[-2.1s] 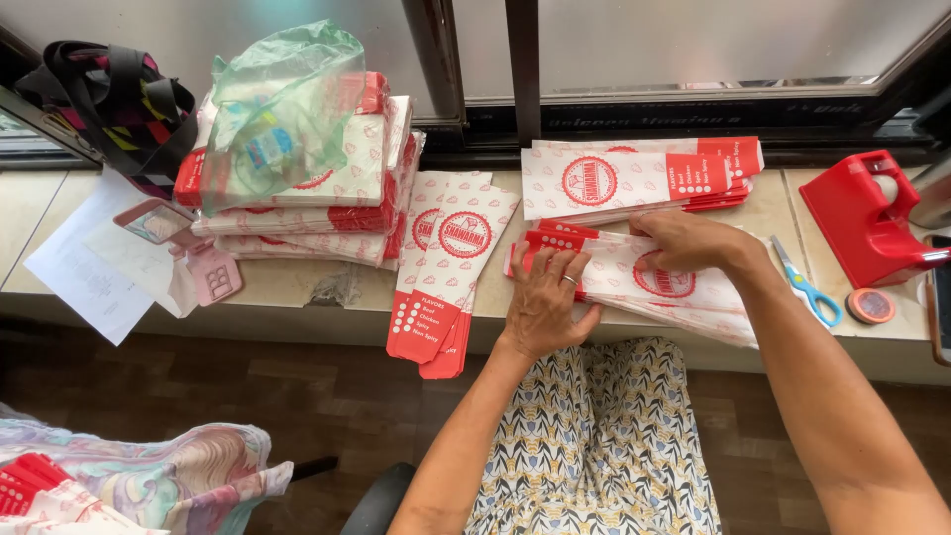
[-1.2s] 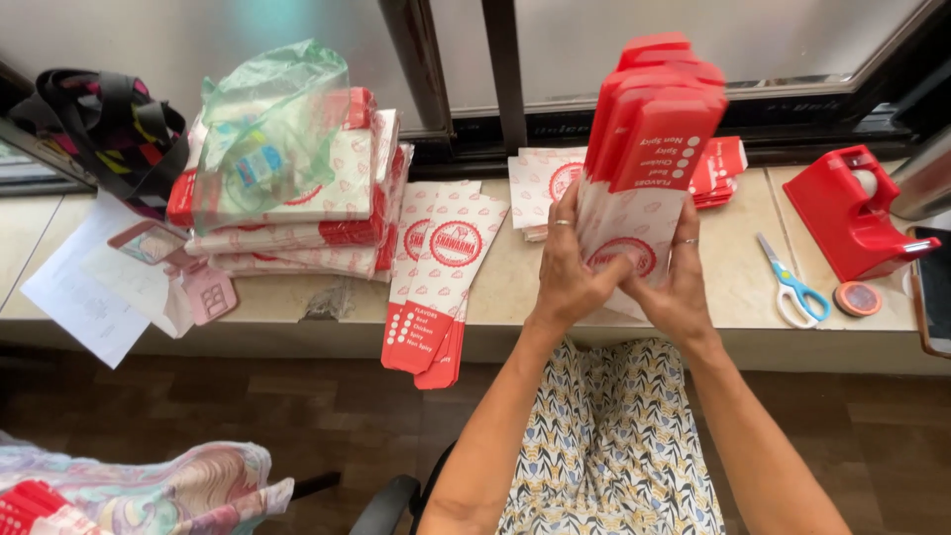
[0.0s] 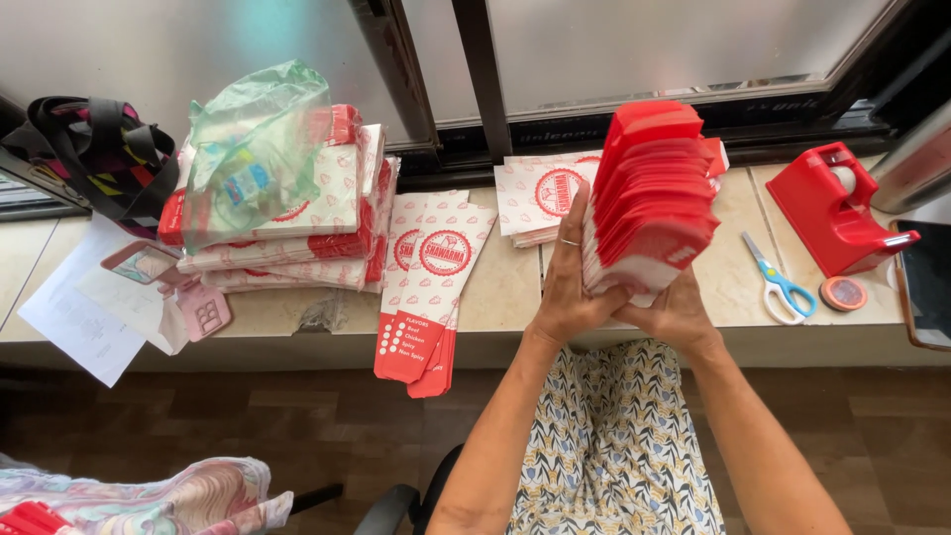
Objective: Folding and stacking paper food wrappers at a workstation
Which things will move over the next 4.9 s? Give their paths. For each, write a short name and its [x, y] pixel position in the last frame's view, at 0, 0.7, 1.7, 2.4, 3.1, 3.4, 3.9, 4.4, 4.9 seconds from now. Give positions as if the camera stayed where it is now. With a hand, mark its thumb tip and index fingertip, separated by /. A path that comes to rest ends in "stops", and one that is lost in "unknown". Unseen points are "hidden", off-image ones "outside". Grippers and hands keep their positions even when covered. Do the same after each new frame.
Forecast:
stack of red and white paper wrappers: [646, 205] [636, 195] [662, 202] [657, 313] [682, 384] [681, 388] [677, 395] [675, 398] [671, 402]
stack of red and white paper wrappers: [553, 193] [553, 193] [553, 193] [553, 193] [628, 197] [620, 195] [622, 198] [618, 203] [625, 215]
left hand: [632, 280]/[574, 182] [639, 287]/[585, 188] [653, 259]/[631, 198] [615, 328]/[615, 291] [595, 237]/[590, 187] [600, 245]/[582, 183] [601, 238]/[586, 182] [603, 256]/[575, 192] [612, 261]/[583, 210]
right hand: [610, 297]/[639, 223] [608, 307]/[636, 112] [641, 238]/[668, 208] [653, 325]/[676, 308] [699, 388]/[704, 375] [697, 393]/[704, 377] [691, 402]/[694, 381] [689, 405]/[693, 381] [689, 406]/[698, 373]

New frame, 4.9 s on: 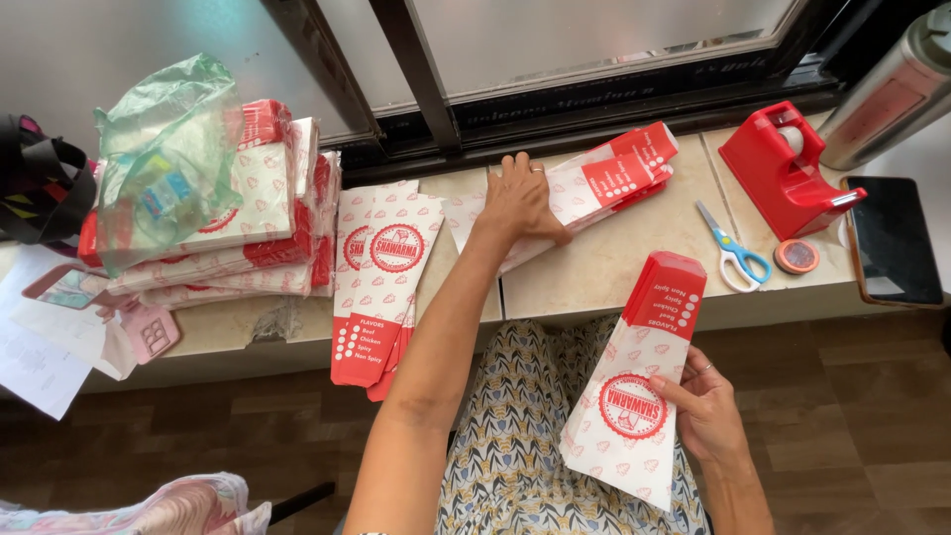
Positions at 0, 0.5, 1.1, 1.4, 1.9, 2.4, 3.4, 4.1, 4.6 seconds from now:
stack of red and white paper wrappers: [639, 377] [666, 380] [601, 265] [596, 267] [658, 173] [598, 172] [590, 163] stops
stack of red and white paper wrappers: [568, 196] [565, 235] [557, 228] [546, 228] [578, 139] hidden hidden hidden hidden
left hand: [571, 240]/[539, 191] [601, 284]/[541, 217] [554, 251]/[546, 237] [596, 218]/[571, 249] [593, 242]/[586, 191] [603, 253]/[542, 122] [587, 233]/[525, 131] [599, 234]/[531, 126] [601, 245]/[520, 119]
right hand: [656, 381]/[664, 347] [680, 383]/[690, 349] [601, 269]/[626, 248] [600, 269]/[628, 244] [603, 220]/[639, 165] [571, 257]/[582, 204] [624, 24]/outside [630, 96]/outside [843, 175]/outside

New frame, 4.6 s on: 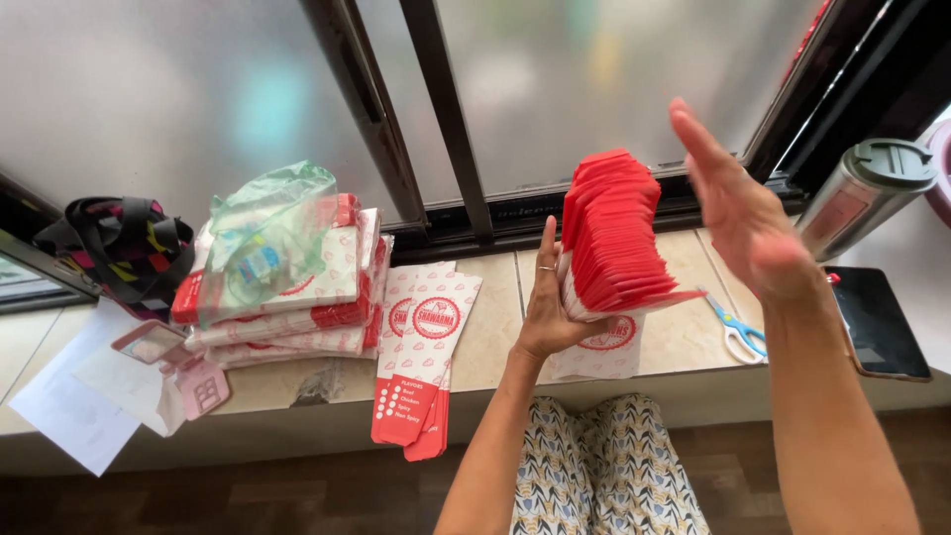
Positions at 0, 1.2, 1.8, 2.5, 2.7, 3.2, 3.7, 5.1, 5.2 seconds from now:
stack of red and white paper wrappers: [609, 250] [617, 252] [625, 258] [618, 257] [618, 255] [619, 256] [620, 257] [621, 271] [625, 271]
left hand: [618, 320]/[548, 220] [618, 314]/[574, 223] [620, 288]/[587, 218] [621, 309]/[573, 219] [623, 312]/[571, 220] [625, 315]/[566, 216] [625, 313]/[561, 217] [632, 317]/[562, 214] [633, 313]/[562, 216]
right hand: [780, 251]/[685, 119] [613, 306]/[641, 232] [598, 303]/[621, 221] [618, 310]/[631, 209] [626, 314]/[633, 207] [639, 330]/[637, 202] [682, 350]/[661, 195] [720, 260]/[658, 186] [722, 276]/[657, 192]

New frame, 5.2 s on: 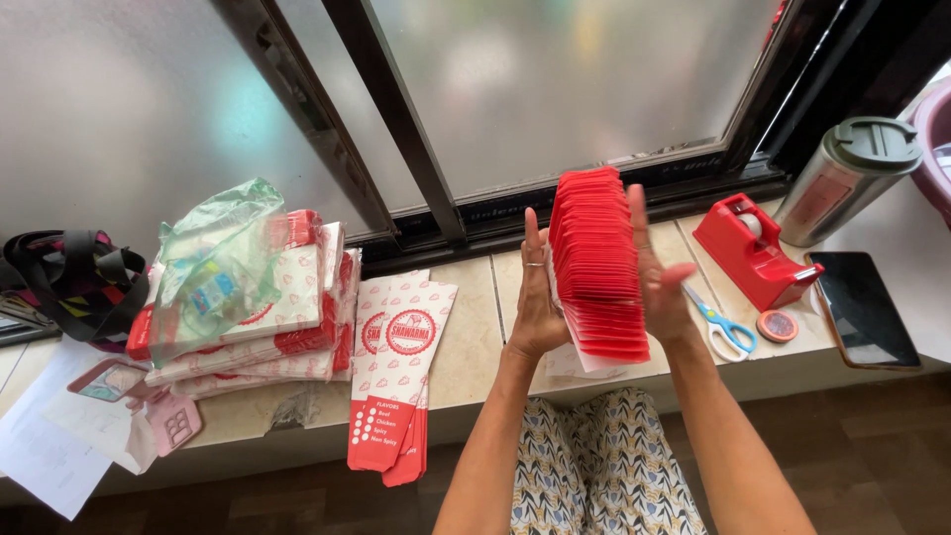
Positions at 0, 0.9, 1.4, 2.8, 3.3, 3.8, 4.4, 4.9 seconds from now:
stack of red and white paper wrappers: [597, 272] [596, 297] [607, 337] [621, 459] [645, 467] [527, 441] [553, 459] [556, 462]
left hand: [610, 313]/[531, 214] [618, 305]/[597, 265] [590, 342]/[590, 315] [625, 446]/[619, 417] [619, 468]/[616, 448] [508, 441]/[507, 424] [536, 461]/[534, 446] [538, 474]/[531, 456]
right hand: [694, 278]/[626, 187] [601, 329]/[607, 285] [607, 347]/[616, 319] [648, 386]/[669, 371] [684, 387]/[706, 368] [739, 354]/[752, 338] [657, 349]/[696, 306] [669, 352]/[693, 324]

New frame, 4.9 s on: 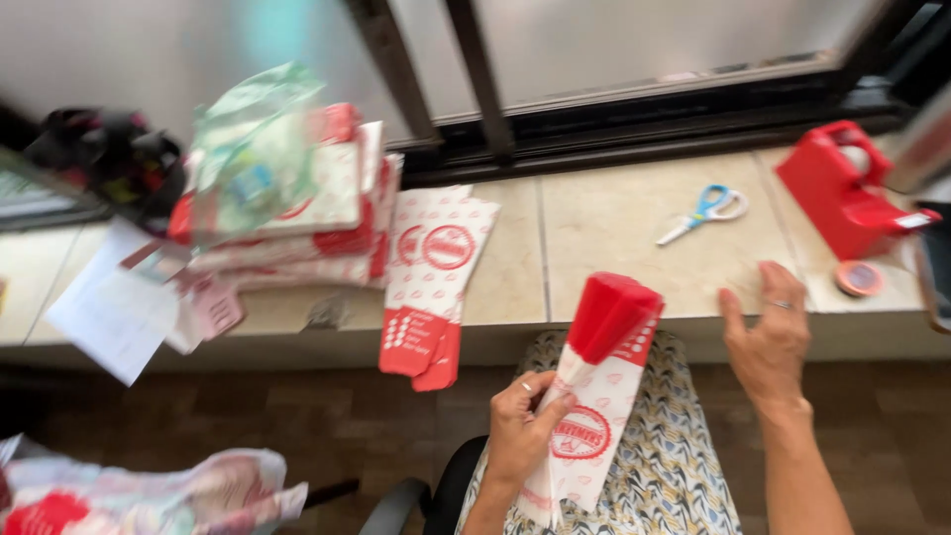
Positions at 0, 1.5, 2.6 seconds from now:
stack of red and white paper wrappers: [591, 389] [591, 392] [580, 371]
red tape dispenser: [847, 190] [847, 190] [822, 184]
left hand: [572, 398]/[565, 380] [562, 396]/[560, 384] [555, 375]/[549, 364]
right hand: [729, 292]/[763, 265] [640, 398]/[632, 380] [755, 236]/[853, 201]

